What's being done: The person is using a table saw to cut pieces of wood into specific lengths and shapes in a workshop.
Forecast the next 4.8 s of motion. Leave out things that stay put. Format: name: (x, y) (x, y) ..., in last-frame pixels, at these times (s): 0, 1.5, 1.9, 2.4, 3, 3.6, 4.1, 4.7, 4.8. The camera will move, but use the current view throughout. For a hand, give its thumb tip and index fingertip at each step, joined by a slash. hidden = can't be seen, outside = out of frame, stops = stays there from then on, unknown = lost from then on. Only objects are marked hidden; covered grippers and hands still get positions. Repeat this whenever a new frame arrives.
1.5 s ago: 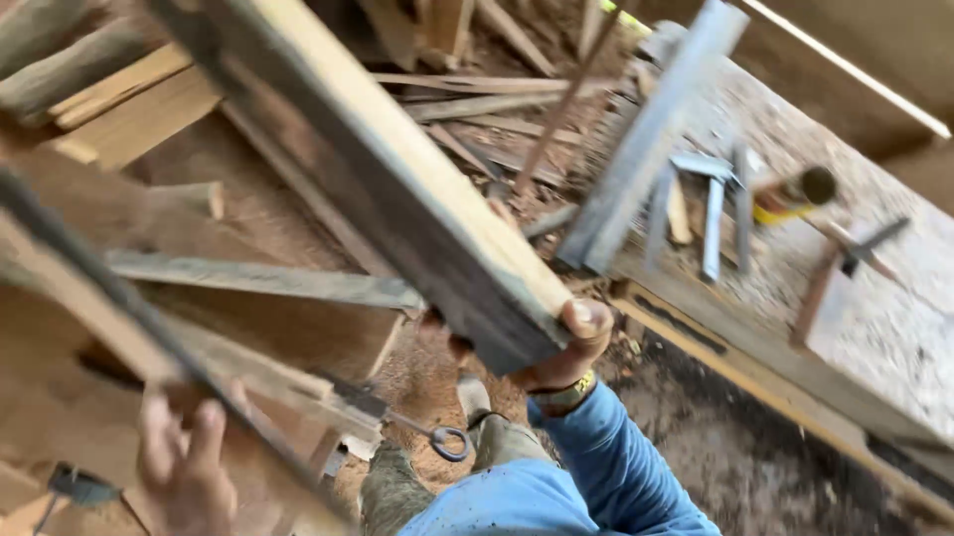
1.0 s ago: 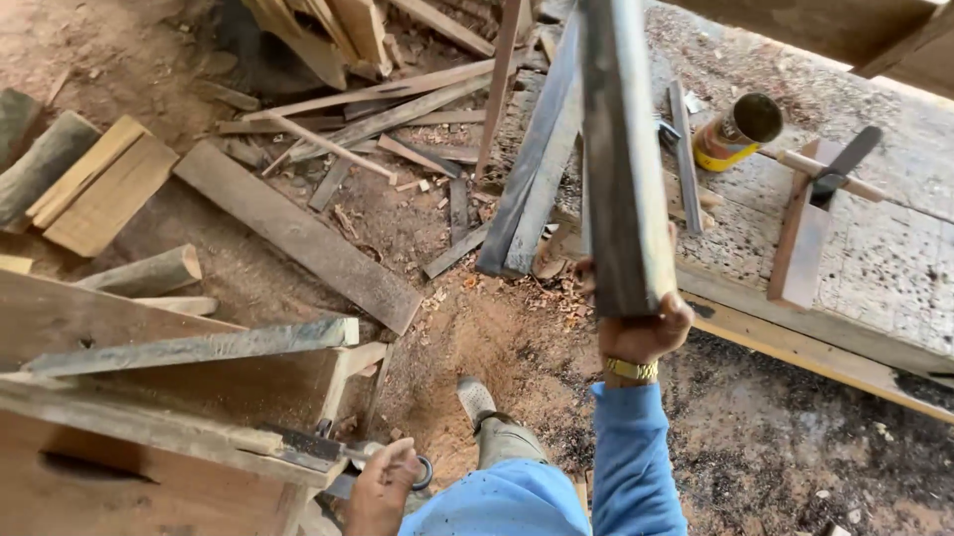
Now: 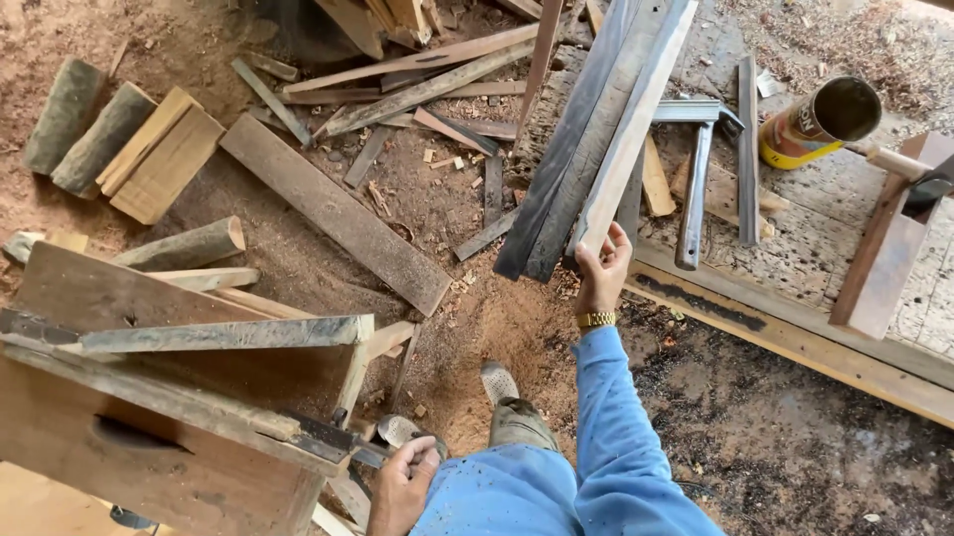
thick dark wood block with pale sawn edge: (634, 127) (645, 148) (645, 148) (643, 135) (643, 109) (621, 182) stops
metal try square: hidden (821, 137) (887, 217) (780, 190) stops
short dark wood board: (224, 335) (224, 335) (224, 335) (224, 335) (224, 335) (224, 335) (298, 315) (290, 383) (285, 413)
left hand: (436, 451)/(432, 440) (480, 442)/(476, 433) (478, 441)/(473, 430) (463, 439)/(460, 429) (459, 439)/(455, 430) (435, 409)/(438, 401) (330, 321)/(314, 340) (327, 401)/(285, 402) (324, 430)/(275, 433)
right hand: (583, 245)/(614, 223) (891, 241)/(854, 253) (856, 296)/(831, 287) (595, 261)/(620, 262) (634, 226)/(613, 234) (377, 314)/(366, 253) (454, 323)/(447, 306) (472, 487)/(441, 407) (476, 504)/(435, 421)

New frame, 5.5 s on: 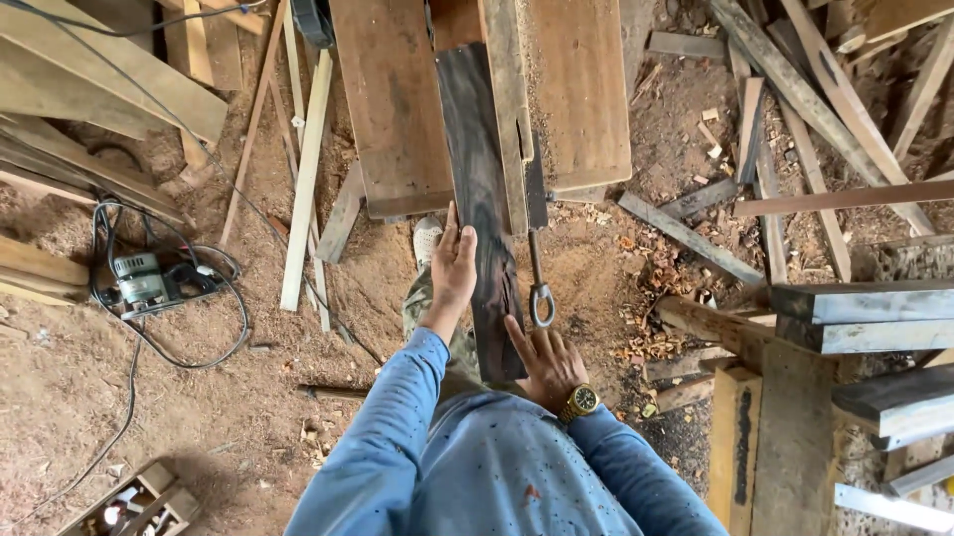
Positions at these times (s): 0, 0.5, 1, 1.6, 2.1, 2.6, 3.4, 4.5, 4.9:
short dark wood board: (483, 213) (482, 210) (487, 205) (483, 204) (483, 202) (482, 198) (469, 175) (463, 154) (462, 142)
left hand: (470, 226)/(451, 200) (474, 217)/(451, 198) (480, 211)/(459, 190) (478, 206)/(457, 188) (480, 202)/(458, 183) (478, 194)/(458, 176) (489, 331)/(469, 283) (480, 298)/(466, 254) (488, 291)/(465, 242)
right hand: (494, 384)/(512, 312) (522, 365)/(504, 301) (514, 369)/(507, 294) (524, 360)/(505, 289) (524, 356)/(506, 285) (525, 346)/(506, 276) (529, 322)/(505, 252) (517, 300)/(499, 221) (513, 286)/(501, 209)

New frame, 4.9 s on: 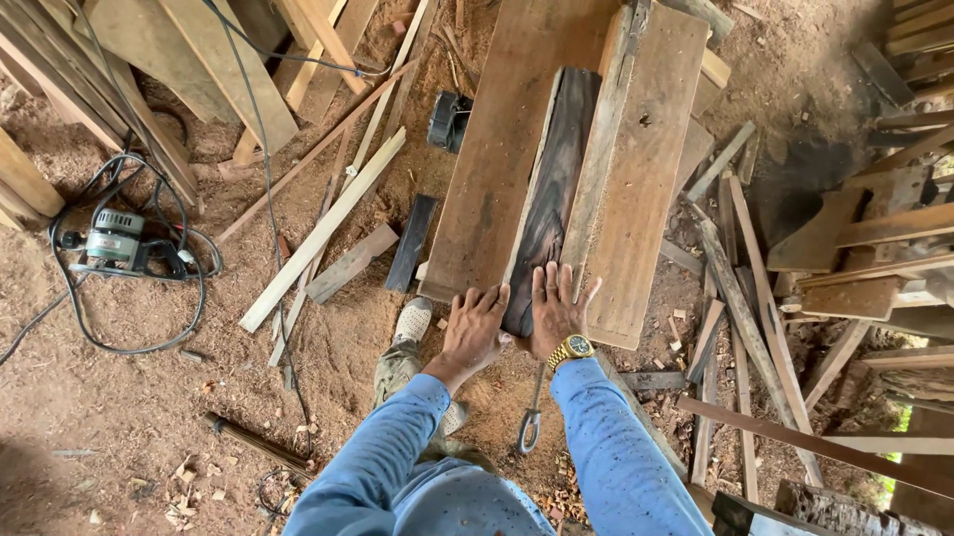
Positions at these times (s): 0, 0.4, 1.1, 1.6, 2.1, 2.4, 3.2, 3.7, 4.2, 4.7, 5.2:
short dark wood board: (552, 203) (555, 192) (555, 182) (560, 174) (567, 162) (570, 152) (576, 124) (580, 103) (581, 91) (587, 79) (587, 72)
left hand: (502, 334)/(502, 284) (492, 315)/(504, 274) (507, 310)/(506, 262) (458, 289)/(422, 250) (457, 290)/(428, 263) (459, 291)/(428, 261) (458, 294)/(426, 259) (455, 293)/(425, 260) (451, 299)/(421, 264) (452, 304)/(419, 267) (450, 311)/(418, 275)
right hand: (522, 338)/(542, 267) (521, 332)/(544, 258) (518, 319)/(548, 244) (529, 318)/(554, 240) (535, 306)/(562, 226) (536, 299)/(564, 219) (544, 274)/(572, 192) (548, 257)/(575, 174) (549, 248)/(578, 166) (553, 239)/(581, 154) (556, 235)/(583, 149)

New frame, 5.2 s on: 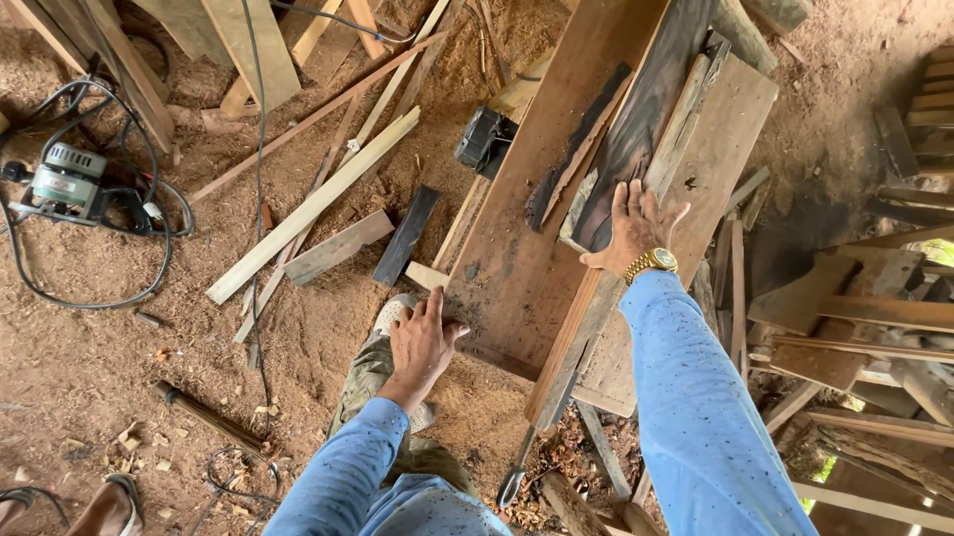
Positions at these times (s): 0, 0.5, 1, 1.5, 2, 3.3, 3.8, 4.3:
short dark wood board: (647, 107) (653, 104) (661, 93) (696, 69) (717, 53) (790, 163) (800, 461) (675, 519)
small grey wood chip: hidden (587, 188) (587, 188) (587, 188) (587, 188) (587, 188) (587, 188) (658, 261)
left hand: (466, 330)/(436, 287) (463, 334)/(433, 291) (464, 339)/(433, 296) (455, 343)/(430, 296) (450, 346)/(430, 296) (486, 319)/(469, 277) (589, 246)/(565, 231) (569, 225)/(565, 231)
right hand: (586, 265)/(627, 183) (590, 263)/(634, 180) (597, 253)/(642, 169) (626, 220)/(673, 139) (652, 184)/(705, 101) (777, 257)/(822, 189) outside/(787, 525) outside

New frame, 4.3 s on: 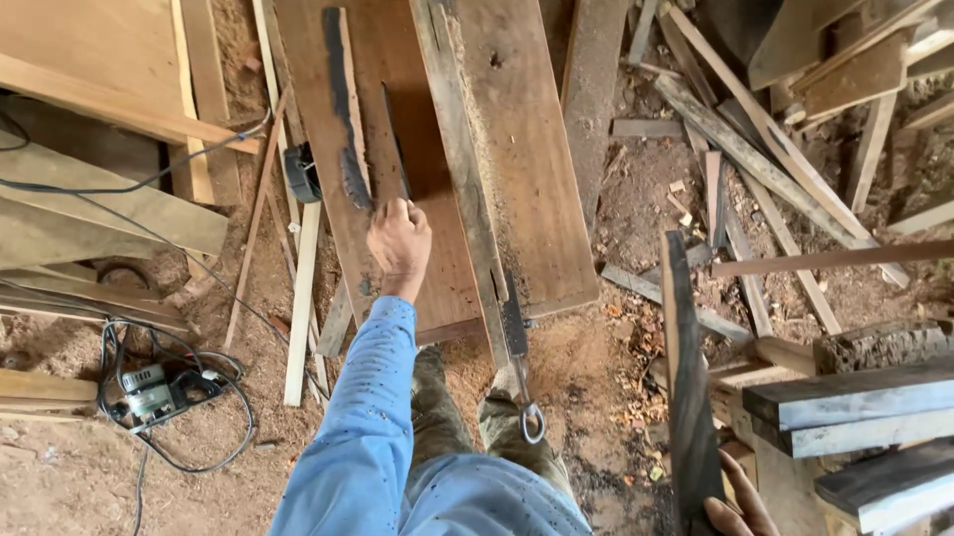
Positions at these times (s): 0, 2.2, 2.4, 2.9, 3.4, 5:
short dark wood board: (692, 395) outside outside outside outside hidden
long dark wood board: hidden outside outside outside outside (810, 338)
left hand: (408, 206)/(408, 213) (488, 385)/(491, 373) (497, 405)/(499, 396) (722, 493)/(708, 441) (795, 447)/(758, 428) (667, 394)/(620, 288)
right hand: (716, 496)/(718, 451) outside outside outside outside (590, 381)/(584, 356)

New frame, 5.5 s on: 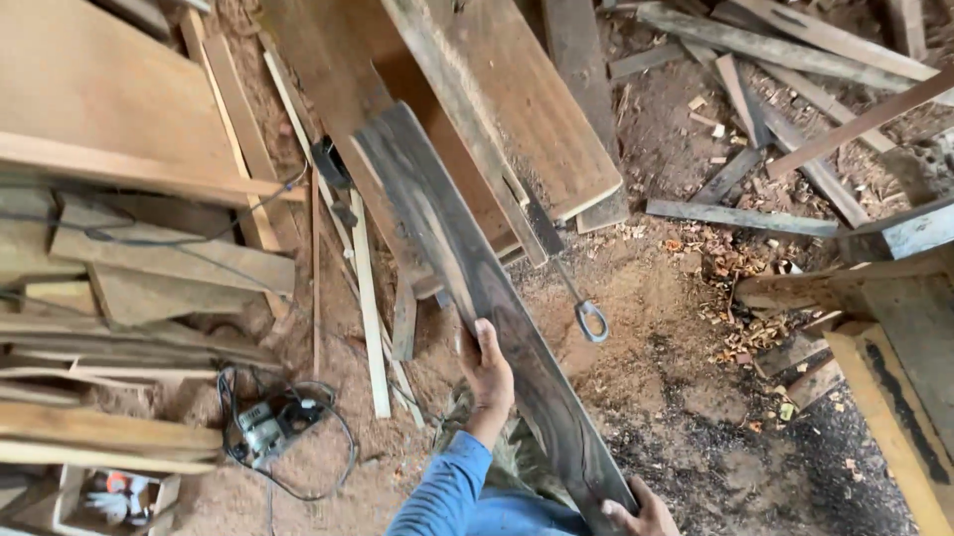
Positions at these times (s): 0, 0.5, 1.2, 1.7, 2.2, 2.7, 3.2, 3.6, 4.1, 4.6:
long dark wood board: (499, 320) (521, 351) (521, 339) (498, 346) (502, 346) (507, 325) (508, 321) (506, 315) (502, 310) (493, 308)
left hand: (481, 325)/(462, 307) (497, 332)/(475, 314) (504, 318)/(479, 302) (501, 308)/(476, 294) (506, 301)/(477, 287) (496, 289)/(469, 279) (494, 285)/(467, 276) (494, 281)/(467, 273) (493, 276)/(466, 267) (488, 272)/(461, 265)
right hand: (602, 504)/(611, 480) (635, 497)/(639, 490) (632, 484)/(623, 478) unknown

